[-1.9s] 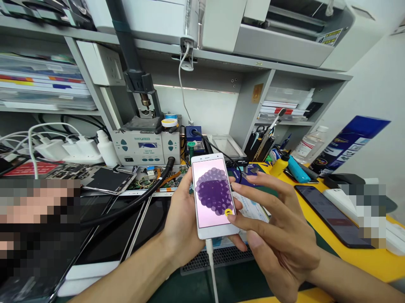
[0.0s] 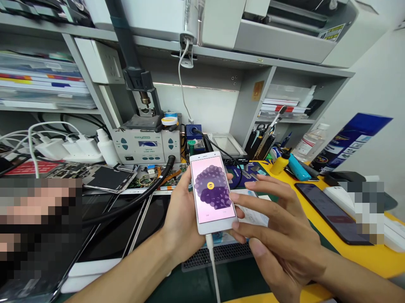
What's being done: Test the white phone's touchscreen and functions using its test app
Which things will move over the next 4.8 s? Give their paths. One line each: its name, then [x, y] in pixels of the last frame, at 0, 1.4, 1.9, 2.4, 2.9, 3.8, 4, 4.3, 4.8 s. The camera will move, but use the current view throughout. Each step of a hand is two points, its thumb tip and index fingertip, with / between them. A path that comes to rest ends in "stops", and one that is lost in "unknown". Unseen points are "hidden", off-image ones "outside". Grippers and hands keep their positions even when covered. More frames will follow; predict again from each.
right hand: [259, 236]/[239, 236] [243, 234]/[222, 218] [245, 237]/[222, 222] [249, 232]/[230, 214] [236, 242]/[216, 215] [245, 240]/[222, 226] [247, 238]/[224, 225] [262, 230]/[240, 236] [261, 223]/[239, 218]

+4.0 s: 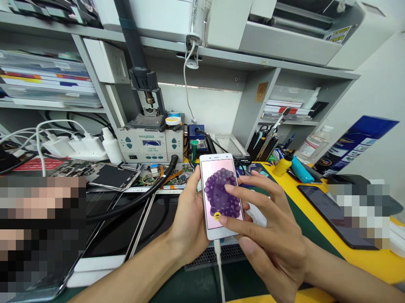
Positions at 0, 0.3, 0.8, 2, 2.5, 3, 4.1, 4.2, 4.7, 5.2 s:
right hand: [251, 238]/[228, 225] [266, 231]/[245, 236] [265, 224]/[243, 218] [270, 225]/[247, 219] [267, 229]/[243, 225] [265, 232]/[245, 232] [253, 233]/[231, 215] [247, 240]/[224, 218] [244, 251]/[221, 223] [264, 230]/[246, 230]

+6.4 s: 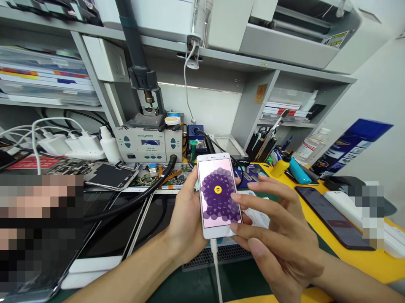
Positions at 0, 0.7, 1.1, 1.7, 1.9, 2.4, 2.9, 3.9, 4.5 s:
white smartphone: [218, 195] [219, 195] [219, 196] [220, 196] [220, 196] [222, 198] [219, 196] [220, 196] [230, 203]
left hand: [201, 167]/[237, 176] [203, 168]/[236, 174] [204, 167]/[237, 174] [202, 169]/[238, 176] [202, 169]/[237, 178] [203, 170]/[240, 181] [203, 169]/[237, 177] [203, 168]/[237, 179] [214, 171]/[242, 178]
right hand: [259, 235]/[239, 233] [256, 242]/[238, 240] [251, 244]/[230, 236] [250, 241]/[229, 228] [248, 240]/[226, 217] [252, 243]/[230, 221] [250, 241]/[227, 226] [254, 234]/[233, 217] [237, 231]/[224, 190]

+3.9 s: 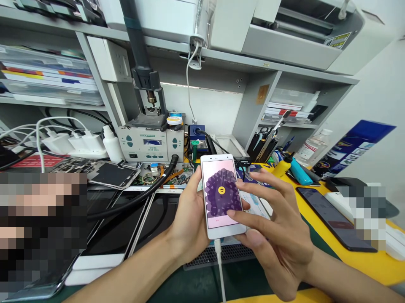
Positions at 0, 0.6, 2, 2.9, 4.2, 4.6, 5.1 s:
white smartphone: [222, 196] [232, 203] [233, 206] [231, 206] [229, 205] stops
left hand: [205, 168]/[239, 179] [216, 171]/[244, 178] [220, 175]/[243, 181] [219, 174]/[244, 182] stops
right hand: [256, 233]/[235, 217] [239, 230]/[226, 190] [249, 221]/[241, 181] [248, 216]/[239, 178] [250, 209]/[245, 172] [254, 210]/[251, 169] [252, 208]/[247, 170]

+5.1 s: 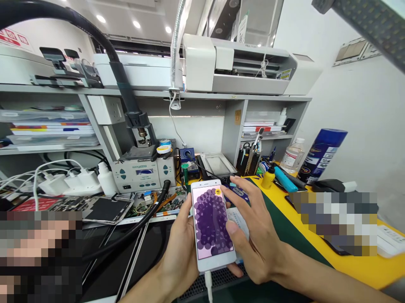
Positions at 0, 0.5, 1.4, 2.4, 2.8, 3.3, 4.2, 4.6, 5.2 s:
white smartphone: [213, 224] [210, 222] [212, 223] [213, 225] [213, 225] [215, 228] [218, 230] stops
right hand: [231, 226]/[223, 191] [230, 227]/[219, 195] [230, 224]/[223, 188] [229, 223]/[224, 188] [230, 224]/[225, 188] [227, 228]/[222, 191] [228, 231]/[223, 189] stops

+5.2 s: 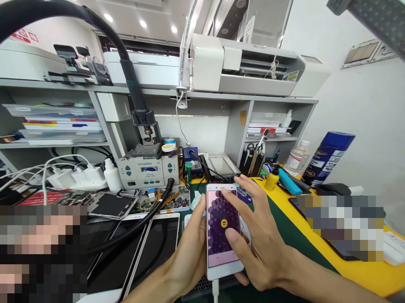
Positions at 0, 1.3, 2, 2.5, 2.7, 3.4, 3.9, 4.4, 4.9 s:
right hand: [232, 233]/[226, 193] [233, 243]/[227, 197] [231, 244]/[224, 199] [227, 242]/[218, 201] [230, 246]/[224, 199] [231, 241]/[222, 199] [227, 247]/[216, 205] [228, 250]/[213, 217] [234, 251]/[217, 219]

